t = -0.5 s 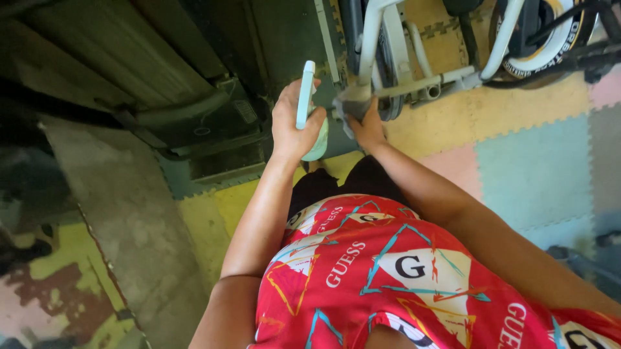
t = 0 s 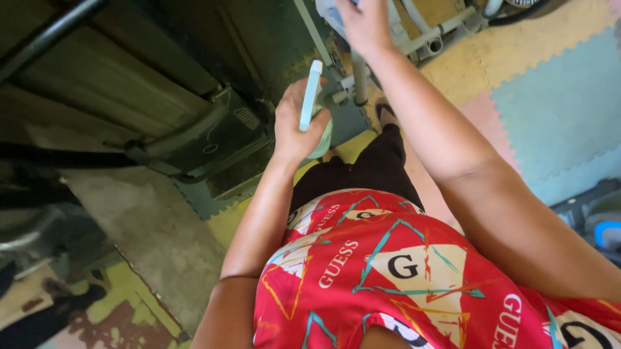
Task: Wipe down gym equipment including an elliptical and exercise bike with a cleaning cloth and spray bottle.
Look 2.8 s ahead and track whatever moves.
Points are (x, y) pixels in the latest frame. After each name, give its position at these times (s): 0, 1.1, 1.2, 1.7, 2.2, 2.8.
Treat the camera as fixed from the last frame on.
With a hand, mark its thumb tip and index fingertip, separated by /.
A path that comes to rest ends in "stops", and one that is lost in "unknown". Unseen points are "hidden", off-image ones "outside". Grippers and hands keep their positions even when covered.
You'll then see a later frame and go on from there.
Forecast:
mint green spray bottle: (315, 118) (380, 109) (385, 103) (394, 82) (402, 76) (387, 44)
gray, navy and red cleaning cloth: (332, 14) (431, 57) (416, 50) (391, 64) (382, 63) (375, 21)
left hand: (319, 112)/(318, 81) (384, 106)/(390, 79) (388, 100)/(394, 73) (399, 80)/(394, 54) (404, 73)/(397, 50) (390, 41)/(380, 23)
right hand: (335, 11)/outside (468, 46)/(434, 36) (432, 51)/(420, 38) (399, 84)/(393, 51) (397, 73)/(379, 63) (391, 40)/(372, 12)

